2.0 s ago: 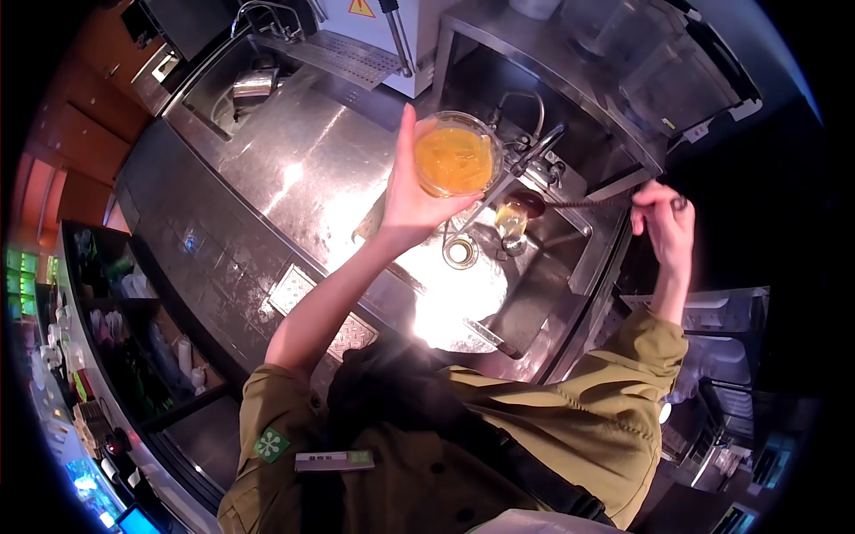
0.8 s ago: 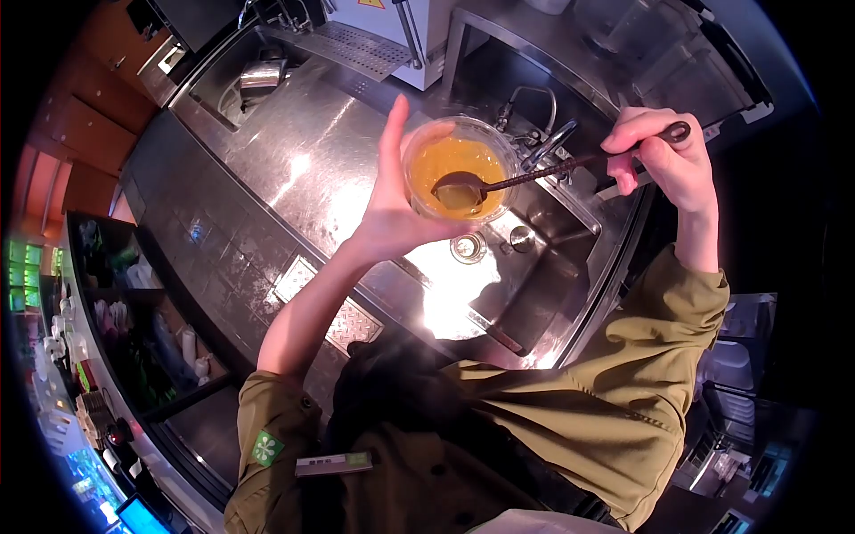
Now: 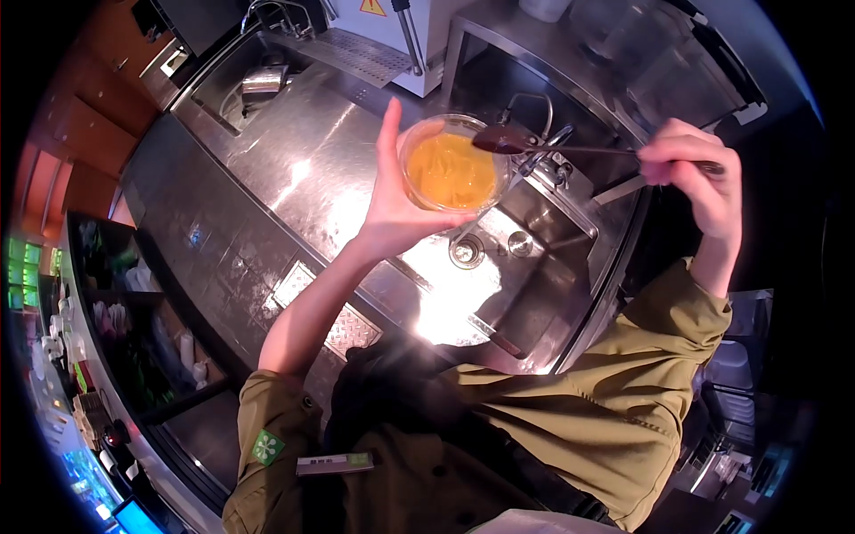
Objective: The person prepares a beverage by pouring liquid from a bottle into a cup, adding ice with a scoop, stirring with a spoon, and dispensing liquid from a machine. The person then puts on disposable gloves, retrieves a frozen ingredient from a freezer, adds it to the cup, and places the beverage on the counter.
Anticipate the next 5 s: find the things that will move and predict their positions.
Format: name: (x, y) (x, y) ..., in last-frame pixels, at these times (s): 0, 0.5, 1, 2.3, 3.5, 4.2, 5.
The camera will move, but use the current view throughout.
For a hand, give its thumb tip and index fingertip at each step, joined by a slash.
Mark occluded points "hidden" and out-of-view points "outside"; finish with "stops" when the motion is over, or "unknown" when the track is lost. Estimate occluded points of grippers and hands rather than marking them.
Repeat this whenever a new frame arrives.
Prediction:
clear plastic cup of orange drink: (457, 173) (457, 172) hidden (458, 172) (417, 158) (396, 163) (412, 168)
long dark bar spoon: (588, 151) (545, 154) (562, 154) (475, 148) (444, 142) (443, 161) (503, 164)
right hand: (671, 170)/(646, 153) (616, 133)/(591, 139) (657, 157)/(619, 144) (482, 130)/(488, 139) (443, 117)/(461, 132) (472, 161)/(470, 148) (582, 153)/(554, 149)

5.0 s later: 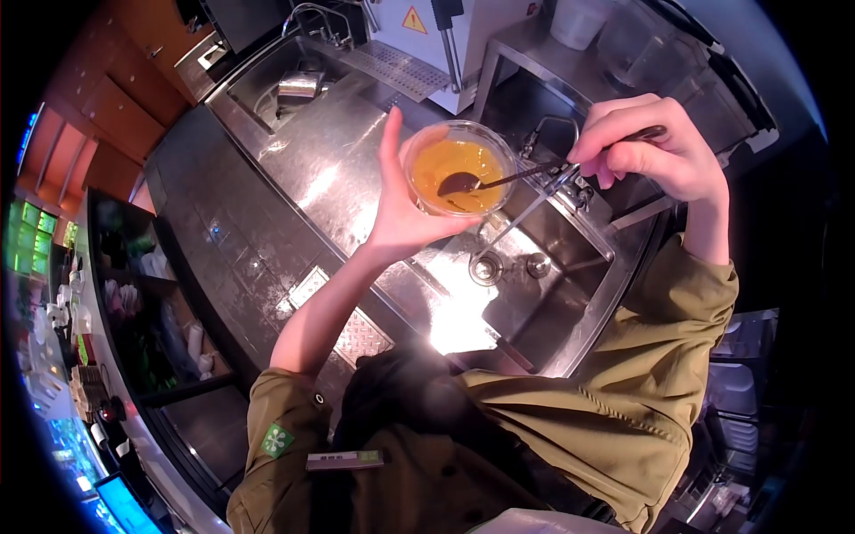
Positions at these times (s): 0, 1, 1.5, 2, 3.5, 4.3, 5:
clear plastic cup of orange drink: (458, 171) (462, 163) (454, 152) (461, 160) (338, 183) (329, 212) (269, 231)
long dark bar spoon: (545, 167) (585, 137) (591, 128) (556, 146) (553, 214) (521, 219) outside
left hand: (479, 223)/(391, 112) (481, 211)/(405, 108) (477, 190)/(400, 107) (482, 204)/(404, 109) (351, 203)/(266, 150) (349, 235)/(288, 180) (292, 254)/(226, 213)
right hand: (610, 160)/(586, 157) (661, 112)/(631, 121) (650, 135)/(630, 133) (610, 122)/(586, 128) (561, 213)/(558, 213) (535, 199)/(532, 204) unknown

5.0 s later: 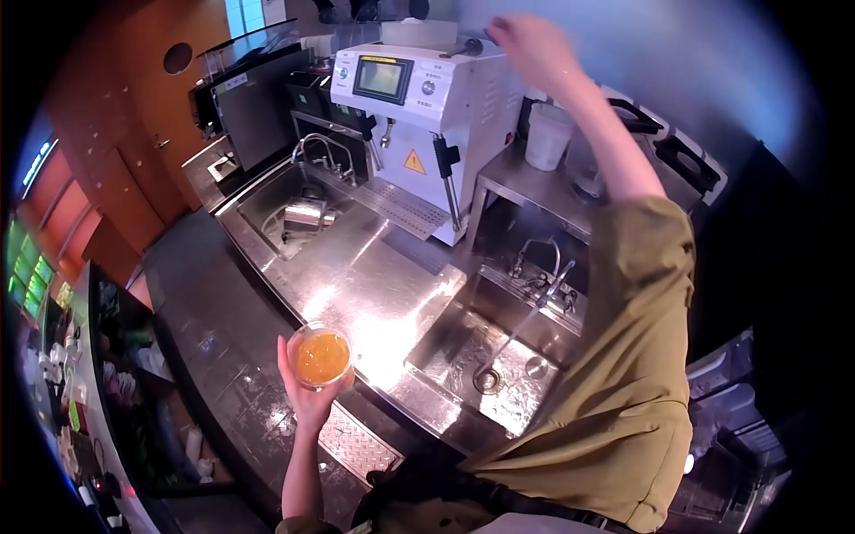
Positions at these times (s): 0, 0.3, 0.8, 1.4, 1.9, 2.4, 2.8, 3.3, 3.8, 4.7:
clear plastic cup of orange drink: (322, 356) (268, 357) (185, 333) (162, 201) (189, 157) (175, 151) (190, 149) (208, 152) (217, 156) (223, 158)
left hand: (344, 376)/(281, 338) (297, 375)/(223, 347) (202, 340)/(159, 336) (168, 205)/(149, 198) (192, 162)/(180, 156) (175, 157)/(169, 145) (189, 156)/(187, 141) (204, 161)/(209, 145) (210, 168)/(216, 155) (217, 168)/(221, 158)
right hand: (496, 27)/(498, 23) (437, 45)/(437, 46) (231, 135)/(224, 135) (237, 208)/(245, 199) (195, 123)/(199, 111) (196, 109)/(203, 101) (192, 110)/(199, 101) (193, 111)/(190, 102) (191, 111)/(195, 103) (200, 176)/(211, 173)

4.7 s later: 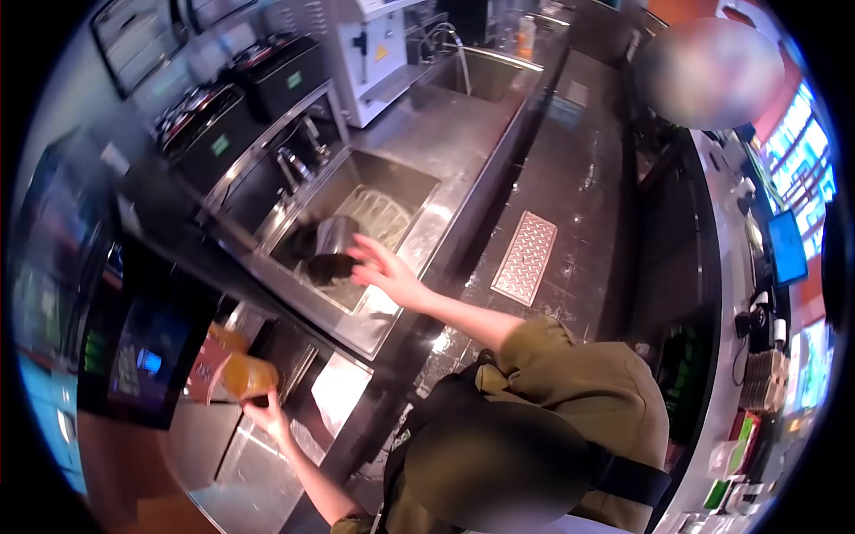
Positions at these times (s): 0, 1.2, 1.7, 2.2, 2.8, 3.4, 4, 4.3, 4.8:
orange juice bottle with white cap: (526, 36) (526, 36) (536, 35) (588, 64) (645, 105) (676, 171) (676, 137) (697, 129) (693, 200)
stainless steel fridge door: hidden (672, 224) (672, 224) (672, 224) hidden hidden (677, 220) (672, 208) (672, 192)
left hand: (270, 388)/(244, 390) (537, 71)/(534, 67) (546, 21)/(540, 19) (600, 44)/(597, 40) (657, 103)/(656, 97) (678, 163)/(681, 161) (675, 135)/(679, 136) (693, 130)/(698, 132) (688, 193)/(693, 197)
right hand: (359, 271)/(356, 237) (605, 137)/(605, 137) (631, 133)/(634, 138) (668, 170)/(668, 178) (782, 220)/(784, 224) (703, 194)/(699, 194) (699, 234)/(700, 232) (676, 203)/(677, 210) (663, 177)/(665, 183)

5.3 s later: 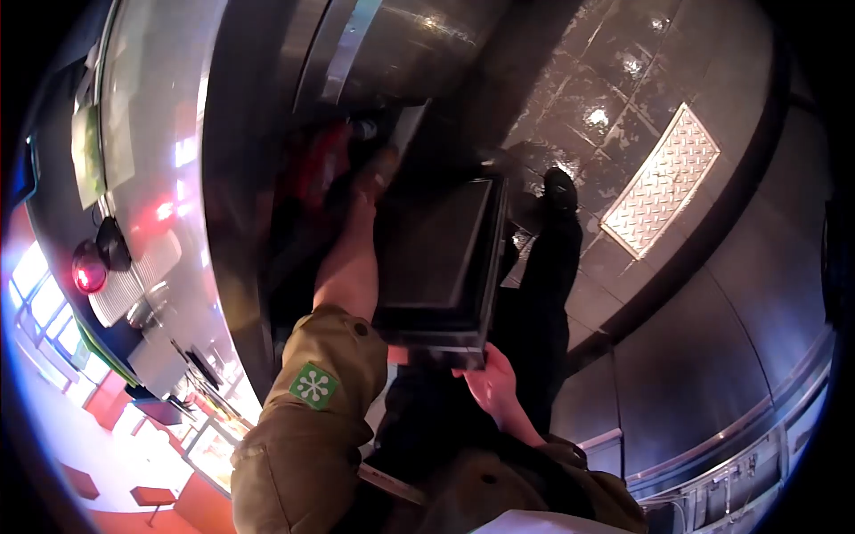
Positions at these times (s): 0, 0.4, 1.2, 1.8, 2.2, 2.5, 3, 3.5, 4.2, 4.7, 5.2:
orange juice bottle with white cap: (381, 171) (360, 166) (358, 170) hidden hidden hidden hidden hidden hidden hidden hidden
stainless steel fridge door: (438, 260) (429, 243) (455, 246) (458, 235) hidden hidden hidden hidden hidden hidden hidden
left hand: (379, 175)/(374, 177) (354, 165)/(349, 169) (459, 136)/(451, 141) (640, 261)/(634, 250) (601, 147)/(597, 157) unknown
right hand: (472, 365)/(465, 352) (483, 367)/(465, 357) (468, 355)/(460, 315) (685, 338)/(678, 326) (743, 305)/(744, 301) (803, 188)/(800, 188) unknown

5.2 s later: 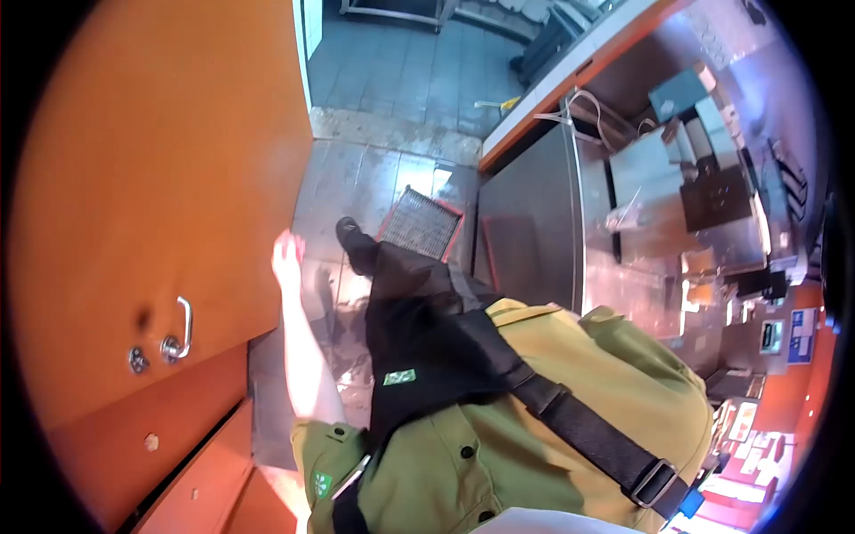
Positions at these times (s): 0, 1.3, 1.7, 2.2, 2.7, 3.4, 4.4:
left hand: (292, 246)/(290, 238) (361, 9)/(360, 11) outside outside (538, 1)/(536, 3) (574, 23)/(572, 24) (609, 38)/(608, 40)
right hand: (543, 312)/(542, 317) (483, 90)/(483, 96) (479, 71)/(476, 76) (527, 43)/(526, 46) (553, 35)/(552, 37) (589, 56)/(588, 58) (616, 43)/(615, 46)

